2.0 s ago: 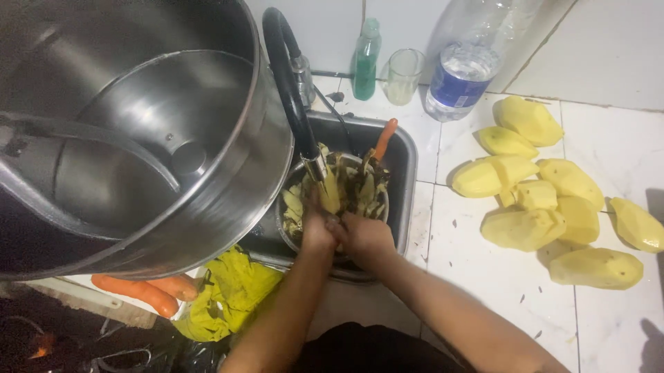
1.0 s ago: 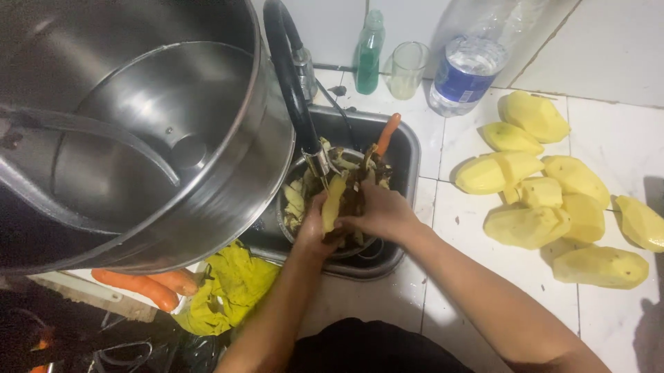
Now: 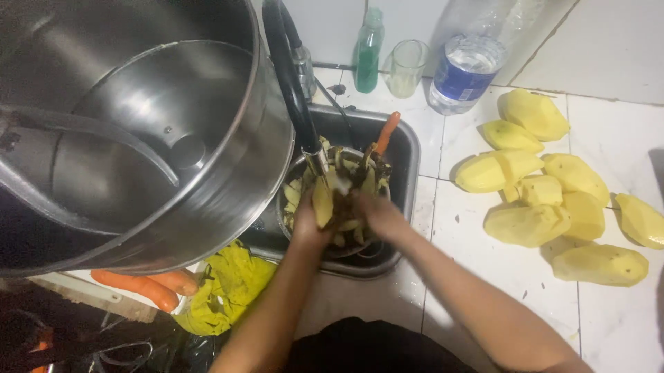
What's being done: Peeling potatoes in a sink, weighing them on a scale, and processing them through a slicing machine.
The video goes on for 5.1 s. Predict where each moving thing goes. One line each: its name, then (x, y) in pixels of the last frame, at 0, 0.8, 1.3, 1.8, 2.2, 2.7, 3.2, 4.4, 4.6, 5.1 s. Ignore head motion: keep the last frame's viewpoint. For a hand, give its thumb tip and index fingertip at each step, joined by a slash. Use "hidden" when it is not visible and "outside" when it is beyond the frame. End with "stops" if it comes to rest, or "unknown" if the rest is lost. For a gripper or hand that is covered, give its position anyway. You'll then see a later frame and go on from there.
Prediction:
small kitchen knife: (344, 184) (340, 185) (319, 211) (359, 178) (345, 179) (335, 193) (343, 208) (335, 182) (333, 177) (328, 204)
left hand: (314, 186)/(331, 178) (320, 183)/(342, 177) (307, 182)/(320, 172) (316, 190)/(331, 183) (321, 191)/(344, 188) (317, 189)/(338, 184) (306, 194)/(318, 185) (318, 190)/(338, 186) (320, 186)/(341, 183) (310, 183)/(327, 175)
right hand: (352, 198)/(355, 216) (336, 215)/(357, 206) (336, 223)/(335, 223) (346, 214)/(360, 187) (349, 201)/(366, 190) (329, 239)/(356, 206) (340, 216)/(342, 221) (329, 232)/(350, 204) (331, 231)/(357, 201) (328, 223)/(345, 213)

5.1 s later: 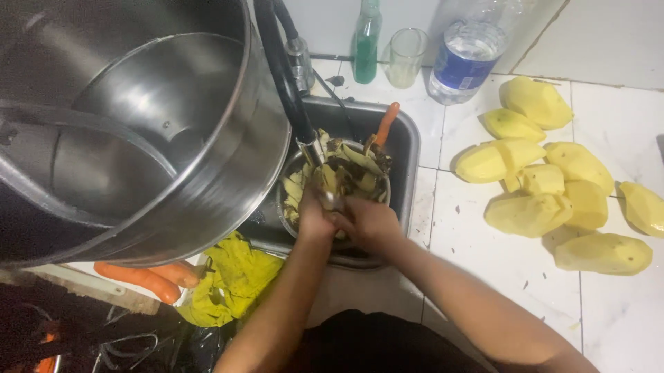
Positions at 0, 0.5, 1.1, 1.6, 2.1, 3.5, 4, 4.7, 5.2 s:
long potato: (329, 186) (331, 188) (332, 189) (336, 190) (340, 199) (335, 200) (395, 175) (550, 131) (553, 140)
small kitchen knife: (330, 199) (328, 186) (347, 176) (340, 189) (371, 172) (350, 176) (428, 150) (557, 106) (371, 173)
left hand: (312, 179)/(329, 170) (319, 186)/(333, 177) (315, 185)/(327, 176) (318, 192)/(327, 181) (329, 191)/(314, 175) (319, 182)/(329, 171) (334, 191)/(339, 180) (344, 184)/(313, 162) (337, 177)/(322, 165)
right hand: (330, 218)/(347, 208) (337, 214)/(345, 200) (349, 204)/(359, 190) (346, 202)/(359, 200) (363, 200)/(373, 190) (344, 208)/(356, 193) (394, 188)/(413, 154) (530, 143)/(564, 129) (359, 199)/(374, 170)

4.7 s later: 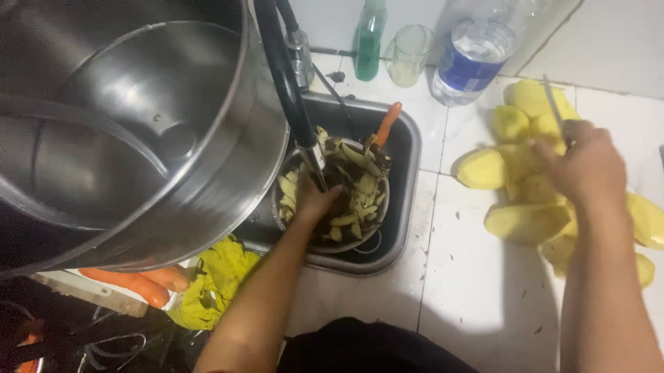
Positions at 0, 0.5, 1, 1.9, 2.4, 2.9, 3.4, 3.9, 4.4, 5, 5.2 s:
large broad potato: (334, 193) (338, 194) (327, 200) (322, 202) (330, 206) (326, 203) (327, 201) (314, 210) (322, 219) stops
small kitchen knife: (556, 112) (366, 175) (358, 172) (343, 180) (335, 185) (329, 202) (344, 199) (361, 195) (363, 214) stops
yellow cloth: (228, 270) (228, 270) (228, 270) (228, 270) (228, 270) (228, 270) (228, 270) (228, 270) (269, 287) outside outside
left hand: (340, 186)/(309, 164) (332, 180)/(318, 168) (304, 185)/(328, 174) (306, 194)/(303, 175) (307, 187)/(327, 179) (305, 185)/(324, 177) (303, 188)/(323, 177) (345, 209)/(326, 185) (281, 270)/(280, 259) (313, 274)/(323, 257) (303, 255)/(309, 242)
right hand: (528, 149)/(562, 135) (355, 203)/(371, 174) (343, 205)/(364, 188) (333, 190)/(335, 190) (333, 233)/(357, 192) (330, 228)/(358, 218) (354, 187)/(356, 194) (373, 209)/(386, 167) (343, 293)/(337, 261) (626, 341)/(623, 341) (594, 326)/(604, 320)

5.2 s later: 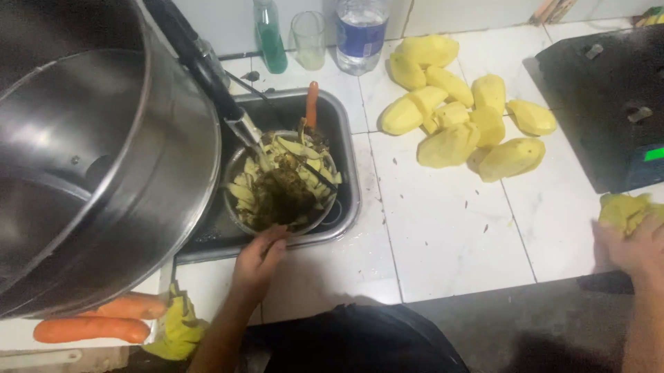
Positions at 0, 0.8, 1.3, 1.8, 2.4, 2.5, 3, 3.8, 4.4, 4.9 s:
large broad potato: (281, 195) (295, 182) (283, 189) (283, 187) (282, 191) (283, 189) (277, 186) stops
small kitchen knife: (316, 174) (308, 155) (303, 143) (281, 147) (278, 173) (273, 177) (289, 157) (291, 151) (293, 154) (288, 149)
left hand: (281, 246)/(284, 234) (321, 184)/(272, 171) (269, 189)/(287, 174) (285, 187)/(286, 172) (264, 185)/(280, 173) (264, 184)/(280, 173) (257, 185)/(274, 173) (263, 181)/(282, 169) (282, 188)/(276, 172) (257, 184)/(277, 169)
right hand: (540, 231)/(546, 224) (321, 167)/(322, 165) (331, 177)/(325, 164) (305, 209)/(316, 167) (296, 211)/(317, 179) (297, 213)/(320, 194) (300, 191)/(318, 183) (306, 202)/(321, 173) (312, 185)/(316, 188) (295, 200)/(306, 154)

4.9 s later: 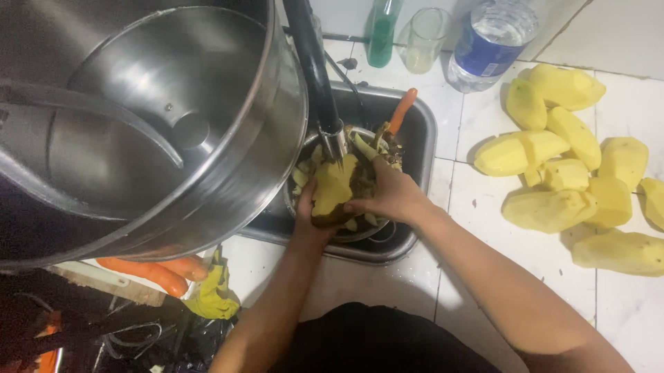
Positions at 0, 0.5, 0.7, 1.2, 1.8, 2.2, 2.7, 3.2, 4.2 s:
large broad potato: (335, 191) (333, 187) (331, 187) (325, 175) (323, 169) (341, 184) (339, 181) (335, 175) (340, 192)
small kitchen knife: (364, 170) (335, 173) (339, 184) (350, 190) (322, 185) (331, 182) (342, 179) (328, 198) (331, 176)
left hand: (311, 177)/(334, 166) (326, 185)/(333, 166) (308, 175)/(329, 166) (309, 178)/(319, 164) (303, 175)/(310, 162) (322, 173)/(337, 165) (322, 174)/(339, 164) (319, 177)/(334, 168) (322, 179)/(334, 168)
right hand: (348, 208)/(370, 160) (347, 196)/(355, 188) (342, 203)/(357, 190) (334, 207)/(354, 197) (341, 193)/(343, 204) (345, 211)/(368, 168) (342, 199)/(364, 191) (340, 207)/(356, 213) (343, 193)/(359, 197)

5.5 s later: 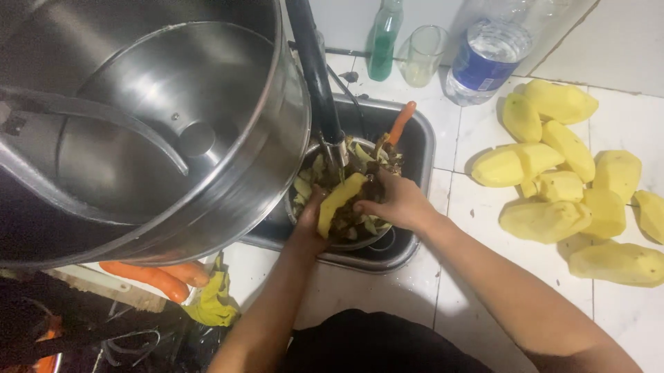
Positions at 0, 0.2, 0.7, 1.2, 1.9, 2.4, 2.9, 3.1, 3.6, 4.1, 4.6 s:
large broad potato: (343, 206) (342, 208) (332, 204) (332, 199) (334, 194) (334, 192) (330, 185) (332, 192) (332, 197) (332, 185) (328, 189)
small kitchen knife: (370, 176) (369, 165) (339, 182) (342, 189) (357, 150) (350, 184) (323, 193) (359, 175) (354, 181) (336, 195) (356, 171)
left hand: (318, 184)/(347, 184) (324, 190)/(346, 188) (316, 185)/(340, 179) (311, 182)/(338, 175) (314, 183)/(335, 174) (312, 181)/(340, 172) (310, 184)/(330, 172) (310, 182)/(336, 170) (312, 185)/(339, 172) (312, 186)/(333, 169) (304, 190)/(325, 172)
right hand: (358, 208)/(371, 185) (358, 213)/(367, 185) (355, 191)/(358, 193) (336, 218)/(356, 202) (355, 183)/(372, 166) (333, 219)/(357, 181) (341, 218)/(347, 213) (353, 196)/(362, 186) (346, 209)/(366, 195) (338, 213)/(358, 207) (360, 179)/(358, 196)

